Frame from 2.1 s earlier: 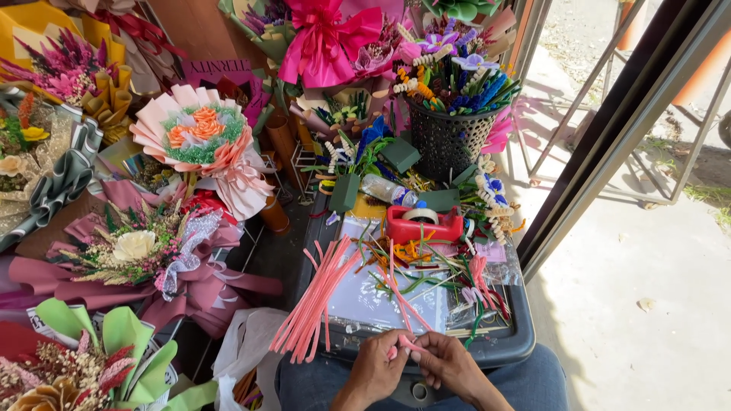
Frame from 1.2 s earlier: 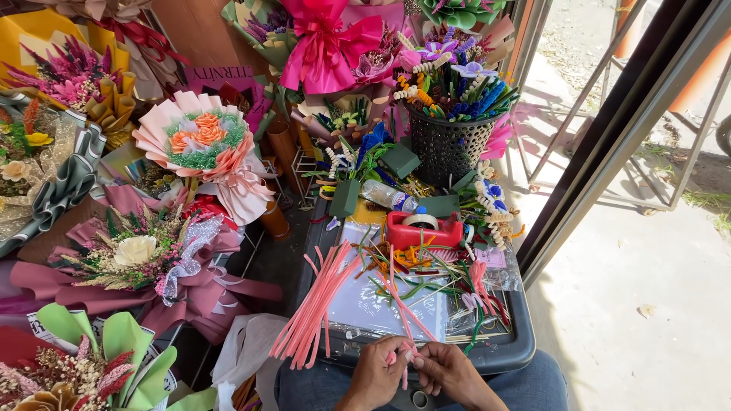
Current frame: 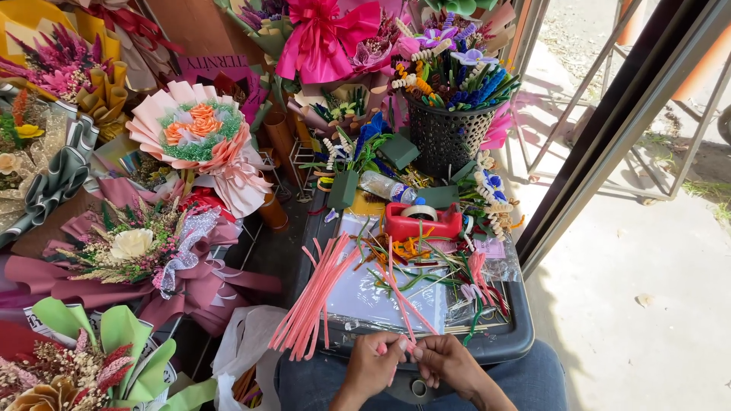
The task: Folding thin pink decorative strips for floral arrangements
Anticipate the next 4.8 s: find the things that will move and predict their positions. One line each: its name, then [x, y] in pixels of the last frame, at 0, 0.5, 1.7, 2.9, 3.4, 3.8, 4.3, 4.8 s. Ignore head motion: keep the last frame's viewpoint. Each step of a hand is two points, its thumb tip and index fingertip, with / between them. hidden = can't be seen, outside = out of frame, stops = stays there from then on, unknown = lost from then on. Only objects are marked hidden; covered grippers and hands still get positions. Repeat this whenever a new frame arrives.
pink pipe cleaner bundle with twisted middle: [404, 347] [384, 330] [399, 323] [399, 327] [398, 334] [401, 336] [401, 337] [405, 348]
single pink pipe cleaner: [405, 301] [402, 297] [408, 344] [395, 319] [399, 330] [402, 331] [402, 331] [406, 341]
left hand: [405, 338]/[409, 352] [377, 322]/[382, 324] [396, 325]/[404, 310] [401, 331]/[406, 318] [403, 339]/[402, 342] [409, 342]/[412, 343] [406, 340]/[402, 358] [408, 353]/[403, 375]
right hand: [412, 348]/[418, 364] [421, 310]/[426, 315] [400, 327]/[400, 331] [405, 333]/[404, 330] [406, 336]/[402, 334] [406, 334]/[405, 336] [408, 335]/[405, 337] [405, 342]/[407, 342]

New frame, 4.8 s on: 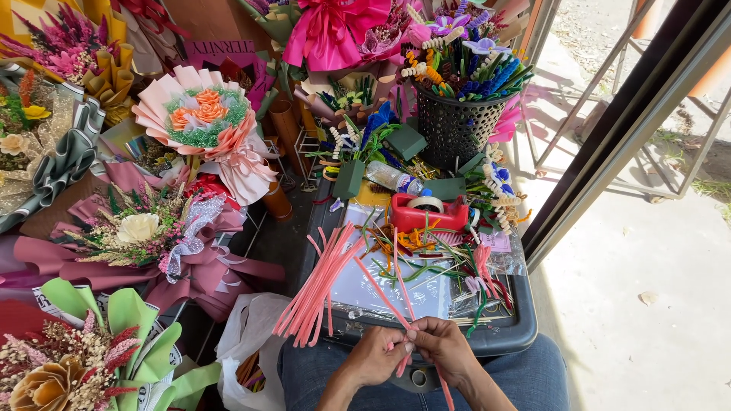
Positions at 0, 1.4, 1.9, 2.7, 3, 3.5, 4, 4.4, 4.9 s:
pink pipe cleaner bundle with twisted middle: [409, 338] [411, 336] [412, 339] [411, 330] [412, 331] [414, 332] [416, 327] stops
left hand: [411, 343]/[407, 364] [417, 343]/[408, 372] [416, 347]/[409, 367] [407, 303]/[406, 295] [415, 308]/[417, 312] [411, 307]/[412, 304] [412, 303]/[416, 317] [414, 315]/[416, 302] [406, 303]/[411, 308]

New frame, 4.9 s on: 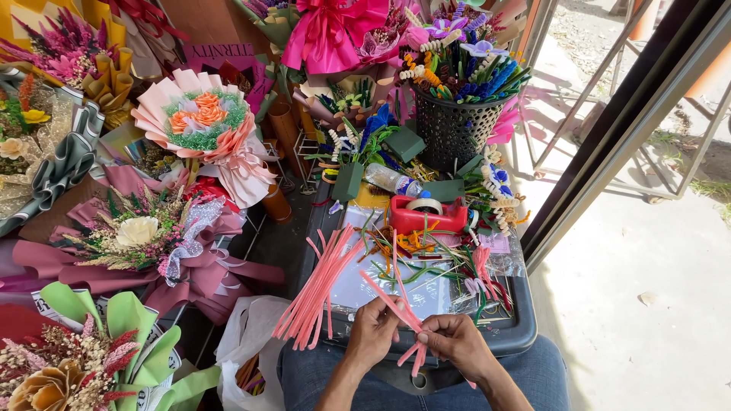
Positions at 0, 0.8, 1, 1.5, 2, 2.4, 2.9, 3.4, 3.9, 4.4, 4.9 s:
pink pipe cleaner bundle with twisted middle: [417, 329] [420, 323] [433, 326] [414, 316] [412, 317] [414, 323] [414, 330] [411, 343] [407, 336] [404, 334] [383, 330]
left hand: [404, 305]/[409, 311] [380, 296]/[385, 295] [363, 290]/[369, 286] [413, 318]/[417, 307] [408, 312]/[415, 312] [412, 322]/[411, 335] [418, 330]/[411, 349] [413, 345]/[394, 361] [409, 335]/[394, 357] [408, 334]/[389, 351] [388, 323]/[376, 342]
right hand: [418, 334]/[419, 341] [424, 323]/[424, 330] [433, 318]/[435, 325] [412, 317]/[412, 328] [412, 322]/[415, 325] [414, 323]/[424, 324] [420, 329]/[420, 329] [415, 344]/[414, 346] [412, 335]/[414, 338] [413, 338]/[406, 335] [449, 338]/[446, 339]

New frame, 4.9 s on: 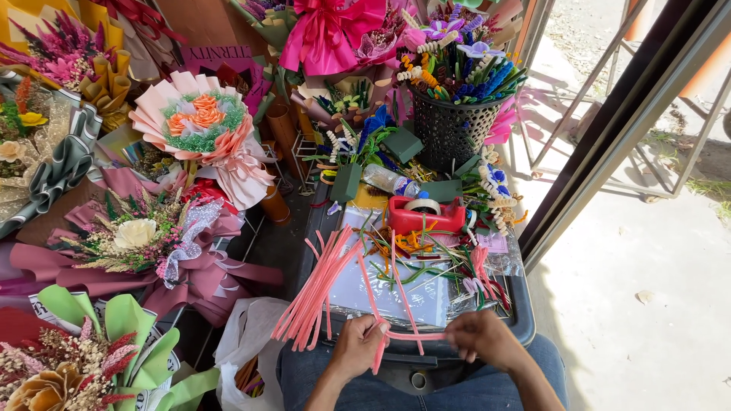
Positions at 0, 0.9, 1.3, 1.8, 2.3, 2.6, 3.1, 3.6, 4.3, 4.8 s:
pink pipe cleaner bundle with twisted middle: [383, 331] [423, 350] [423, 353] [426, 352] [436, 331] [429, 316] [425, 334] [419, 325] [438, 325] [437, 328]
left hand: [387, 324]/[376, 342] [426, 360]/[419, 379] [424, 363]/[419, 382] [425, 367]/[422, 386] [432, 343]/[428, 367] [422, 332]/[422, 353] [425, 353]/[407, 370] [426, 348]/[431, 356] [430, 345]/[430, 358] [432, 346]/[431, 356]
right hand: [448, 338]/[445, 339] [421, 284]/[418, 282] [420, 287]/[418, 283] [419, 292]/[416, 287] [454, 266]/[459, 269] [437, 283]/[424, 284] [427, 296]/[425, 310] [420, 305]/[409, 320] [451, 292]/[439, 301] [448, 290]/[436, 297]

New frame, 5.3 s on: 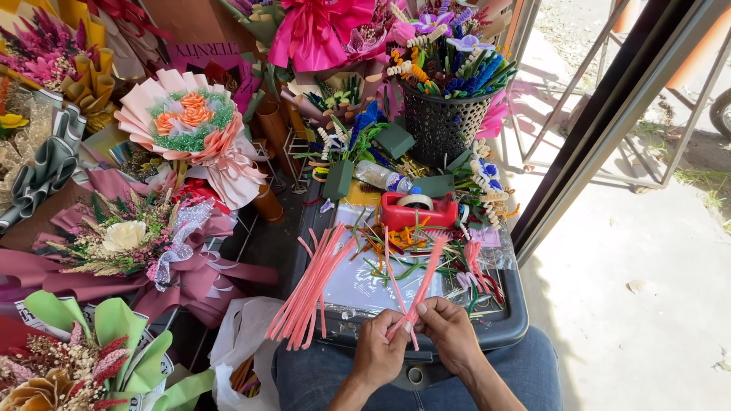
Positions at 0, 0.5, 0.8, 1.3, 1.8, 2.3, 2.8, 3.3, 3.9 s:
pink pipe cleaner bundle with twisted middle: [413, 313] [410, 322] [409, 325] [412, 323] [414, 318] [410, 317] [397, 314] [412, 328] [420, 315]
left hand: [407, 324]/[411, 329] [408, 329]/[410, 329] [407, 330]/[410, 328] [407, 328]/[401, 337] [408, 317]/[401, 326] [407, 325]/[407, 341] [395, 323]/[401, 328] [412, 339]/[418, 346] [415, 328]/[417, 314]
right hand: [420, 307]/[417, 313] [417, 323]/[406, 314] [411, 322]/[413, 328] [419, 323]/[430, 332] [415, 313]/[420, 325] [417, 301]/[426, 319] [471, 259]/[455, 278] [427, 279]/[414, 285] [420, 313]/[417, 326]

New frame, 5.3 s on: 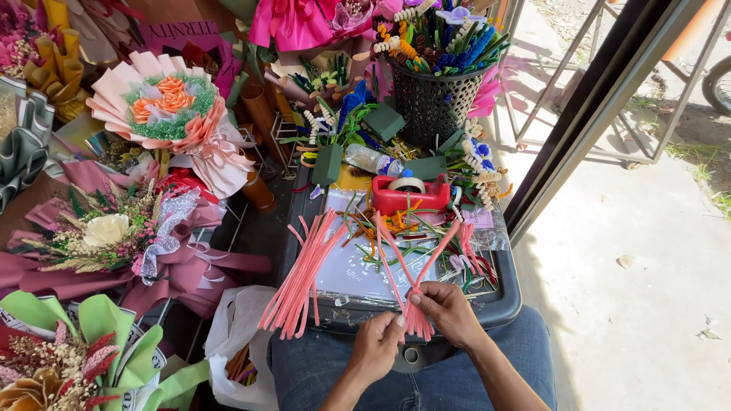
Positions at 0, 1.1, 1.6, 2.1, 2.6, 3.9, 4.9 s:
left hand: [403, 316]/[400, 340] [413, 326]/[412, 347] [407, 322]/[414, 334] [409, 325]/[411, 337] [412, 326]/[416, 341] [413, 326]/[417, 332] [408, 316]/[412, 324]
right hand: [411, 295]/[409, 307] [417, 301]/[419, 306] [410, 298]/[412, 307] [407, 310]/[413, 315] [412, 296]/[412, 311] [407, 303]/[407, 312] [409, 316]/[416, 320]

